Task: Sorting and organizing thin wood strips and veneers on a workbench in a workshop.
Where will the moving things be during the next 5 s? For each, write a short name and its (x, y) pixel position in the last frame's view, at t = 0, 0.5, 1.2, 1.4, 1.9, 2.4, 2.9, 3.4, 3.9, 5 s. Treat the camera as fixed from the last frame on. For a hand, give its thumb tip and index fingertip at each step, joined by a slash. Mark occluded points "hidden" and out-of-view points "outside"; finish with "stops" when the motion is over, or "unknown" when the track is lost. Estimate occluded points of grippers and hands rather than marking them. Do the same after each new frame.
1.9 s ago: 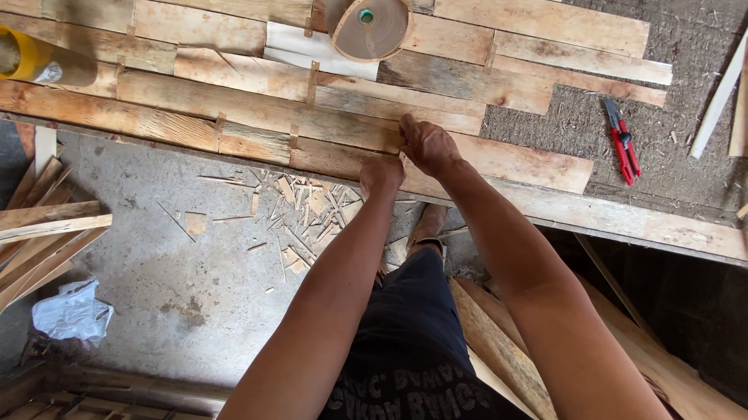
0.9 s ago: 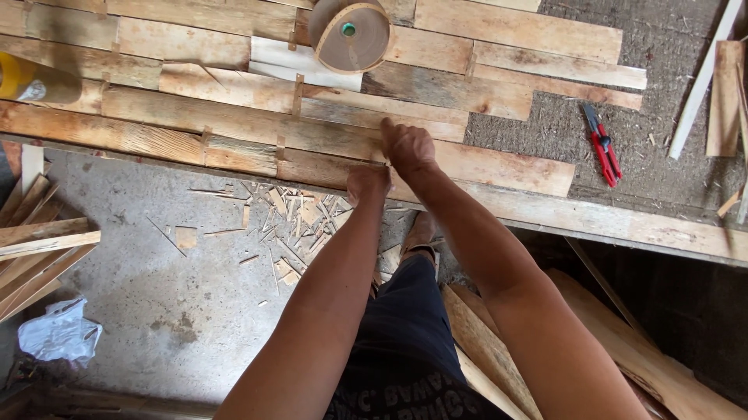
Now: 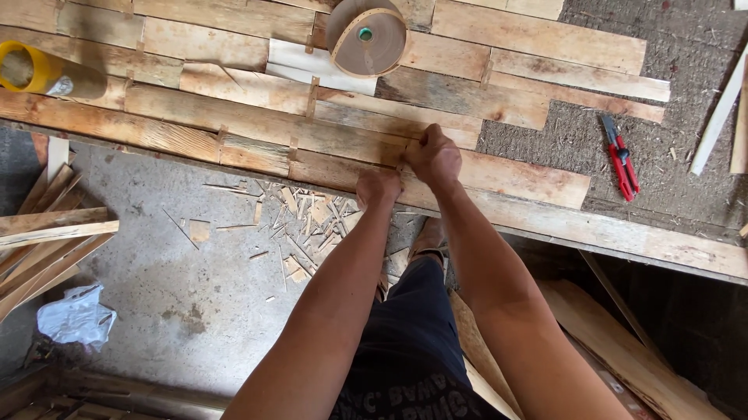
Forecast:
red utility knife: (621, 157) (621, 157) (599, 160) (599, 167) (419, 176) (407, 174) (450, 165) (587, 180) (572, 193) (572, 193)
short piece of brown paper tape: (403, 163) (395, 165) (386, 165) (384, 167) (380, 170) (381, 169) (368, 179) (377, 175) (434, 146) (374, 71)
left hand: (393, 177)/(386, 183) (389, 167)/(389, 177) (383, 175)/(377, 178) (381, 175)/(375, 179) (377, 176)/(375, 179) (376, 174)/(373, 177) (363, 175)/(364, 178) (372, 182)/(372, 178) (420, 170)/(426, 144) (363, 103)/(360, 68)
right hand: (399, 153)/(425, 142) (515, 150)/(507, 145) (592, 185)/(614, 172) (593, 190)/(606, 181) (436, 185)/(434, 173) (423, 182)/(419, 170) (462, 163)/(467, 162) (579, 205)/(596, 199) (483, 173)/(478, 168) (386, 73)/(384, 75)

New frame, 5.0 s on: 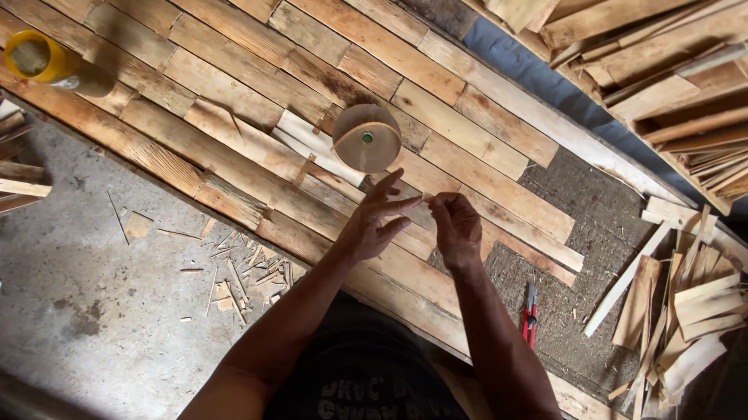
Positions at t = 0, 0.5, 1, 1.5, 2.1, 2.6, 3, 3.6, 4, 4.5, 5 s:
short piece of brown paper tape: (428, 199) (440, 90) (422, 82) (422, 80) (417, 88) (415, 82) (415, 85) (413, 84) (416, 81) (415, 83) (417, 88)
left hand: (411, 224)/(420, 198) (382, 112)/(379, 93) (398, 97)/(386, 66) (400, 96)/(387, 63) (407, 115)/(414, 90) (404, 115)/(412, 93) (400, 115)/(409, 94) (393, 119)/(410, 96) stops
right hand: (435, 202)/(432, 202) (447, 85)/(447, 85) (426, 72)/(425, 78) (427, 67)/(424, 72) (421, 81)/(421, 74) (421, 77)/(419, 72) (420, 79)/(418, 75) (420, 88)/(423, 84) (423, 88)/(438, 64) (415, 79)/(443, 78) (430, 74)/(446, 80)

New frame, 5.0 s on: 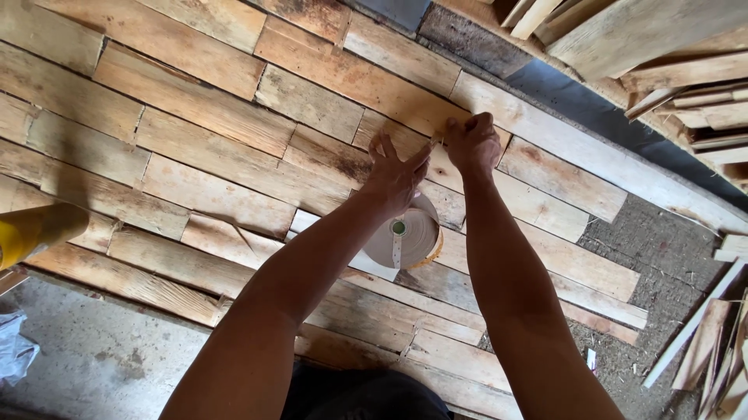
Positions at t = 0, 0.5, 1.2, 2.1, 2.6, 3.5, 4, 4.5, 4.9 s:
short piece of brown paper tape: (437, 140) (435, 142) (433, 139) (421, 125) hidden hidden hidden hidden hidden
left hand: (413, 194)/(428, 158) (420, 193)/(430, 156) (418, 190)/(428, 150) (409, 143)/(408, 139) (362, 218)/(352, 213) (312, 400)/(311, 391) (324, 411)/(317, 400) outside outside
right hand: (452, 117)/(473, 122) (437, 142)/(466, 125) (431, 135)/(462, 127) (463, 303)/(482, 284) (540, 383)/(557, 377) (547, 386)/(580, 389) (548, 418)/outside (663, 390)/(711, 410) outside

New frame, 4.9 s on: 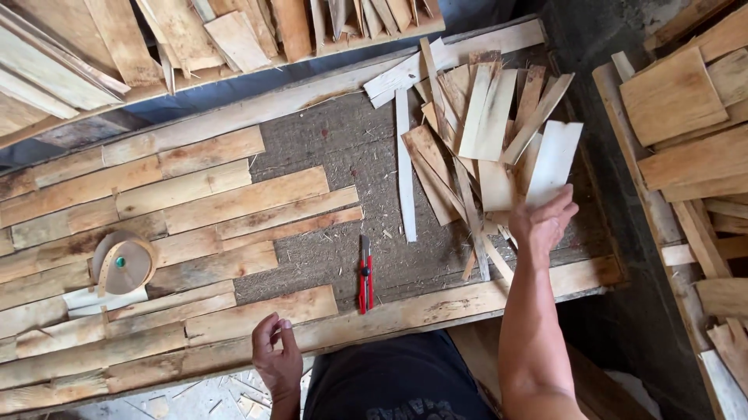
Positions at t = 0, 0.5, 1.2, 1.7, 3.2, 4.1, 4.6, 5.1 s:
bunch of short white veneer pieces: (553, 163) (531, 109) (520, 103) (522, 113) (372, 234) (397, 208) (367, 212) (366, 212)
veneer strip with reddish knot: hidden hidden (481, 142) (481, 142) (466, 131) (409, 166) (376, 215) (380, 216)
small tan veneer scrap: hidden hidden hidden hidden hidden hidden (478, 140) (498, 140)
left hand: (286, 322)/(276, 314) (351, 304)/(344, 293) (356, 296)/(349, 285) (350, 293)/(344, 287) (379, 244)/(375, 238) (403, 213)/(401, 211) (390, 218)/(385, 216) (395, 223)/(389, 221)
right hand: (519, 196)/(568, 183) (490, 143)/(537, 137) (517, 143)/(524, 120) (505, 150)/(525, 136) (463, 180)/(510, 145) (426, 220)/(449, 189) (474, 158)/(502, 143) (503, 143)/(507, 136)

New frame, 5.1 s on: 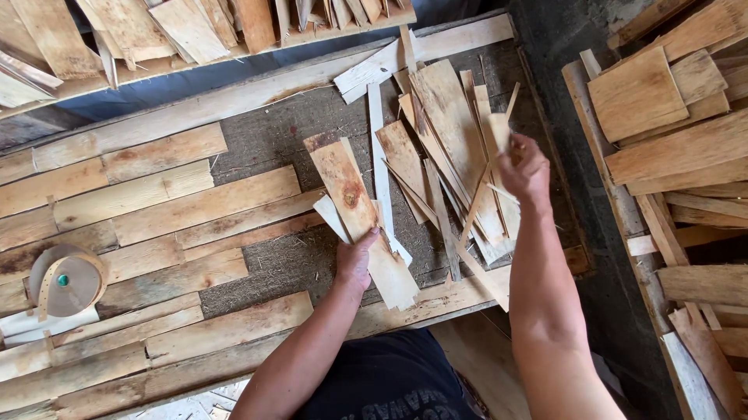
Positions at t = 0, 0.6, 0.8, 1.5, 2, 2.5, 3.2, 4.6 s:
bunch of short white veneer pieces: (345, 228) (353, 222) (353, 223) (361, 213) (365, 211) (368, 212) (367, 209) (353, 203)
veneer strip with reddish knot: (361, 219) (372, 215) (375, 221) (385, 210) (389, 211) (392, 213) (392, 210) (381, 186)
stack of long pale veneer sheets: (456, 134) (456, 134) (456, 134) (456, 134) (456, 134) (443, 159) (444, 160) (336, 236)
orange-tan veneer sheet: hidden hidden hidden hidden hidden hidden (437, 148) (444, 168)
small tan veneer scrap: (500, 142) (431, 181) (431, 181) hidden hidden hidden hidden hidden
narrow tan wood strip: (485, 117) (481, 129) (486, 136) (412, 183) stops
left hand: (377, 230)/(371, 224) (386, 227)/(382, 230) (387, 230)/(382, 233) (391, 221)/(385, 224) (393, 221)/(389, 220) (394, 222)/(387, 220) (392, 222)/(384, 218) (367, 227)/(361, 221)
right hand: (505, 149)/(510, 139) (491, 172)/(496, 165) (492, 185)/(506, 178) (465, 174)/(469, 168) (490, 182)/(501, 165) (467, 182)/(476, 159) (446, 202)/(475, 170) (462, 230)/(490, 202)

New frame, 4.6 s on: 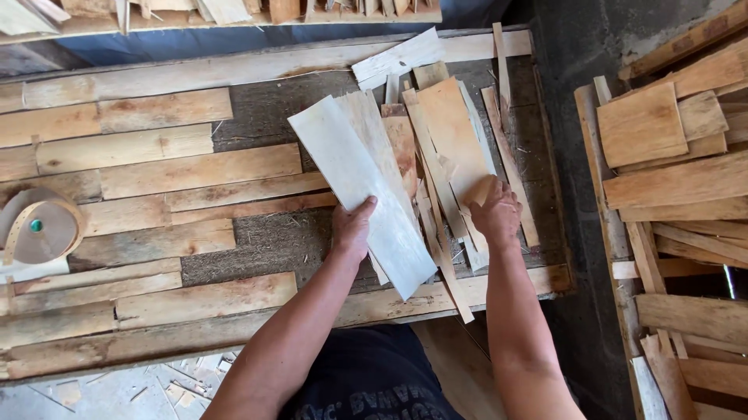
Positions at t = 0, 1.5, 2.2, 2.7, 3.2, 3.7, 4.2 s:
stack of long pale veneer sheets: (365, 196) (360, 204) (301, 161) (311, 170) (307, 175) (163, 169) (134, 159)
orange-tan veneer sheet: (453, 140) (372, 195) (294, 65) (293, 78) hidden hidden hidden
grey-stained veneer strip: hidden (491, 96) (300, 137) (310, 153) (288, 89) (213, 267) (158, 254)
wide whitish veneer sheet: (477, 134) (477, 134) (477, 134) (498, 107) (327, 170) (165, 155) (136, 150)
left hand: (375, 197)/(368, 192) (374, 195)/(371, 197) (336, 165)/(339, 171) (326, 162)/(325, 165) (356, 189)/(349, 179) (175, 168)/(170, 174) (129, 153)/(116, 154)
right hand: (469, 204)/(498, 177) (519, 181)/(515, 177) (465, 182)/(491, 157) (530, 181)/(538, 166) (400, 220)/(412, 185) (381, 234)/(395, 204) (402, 247)/(415, 226)

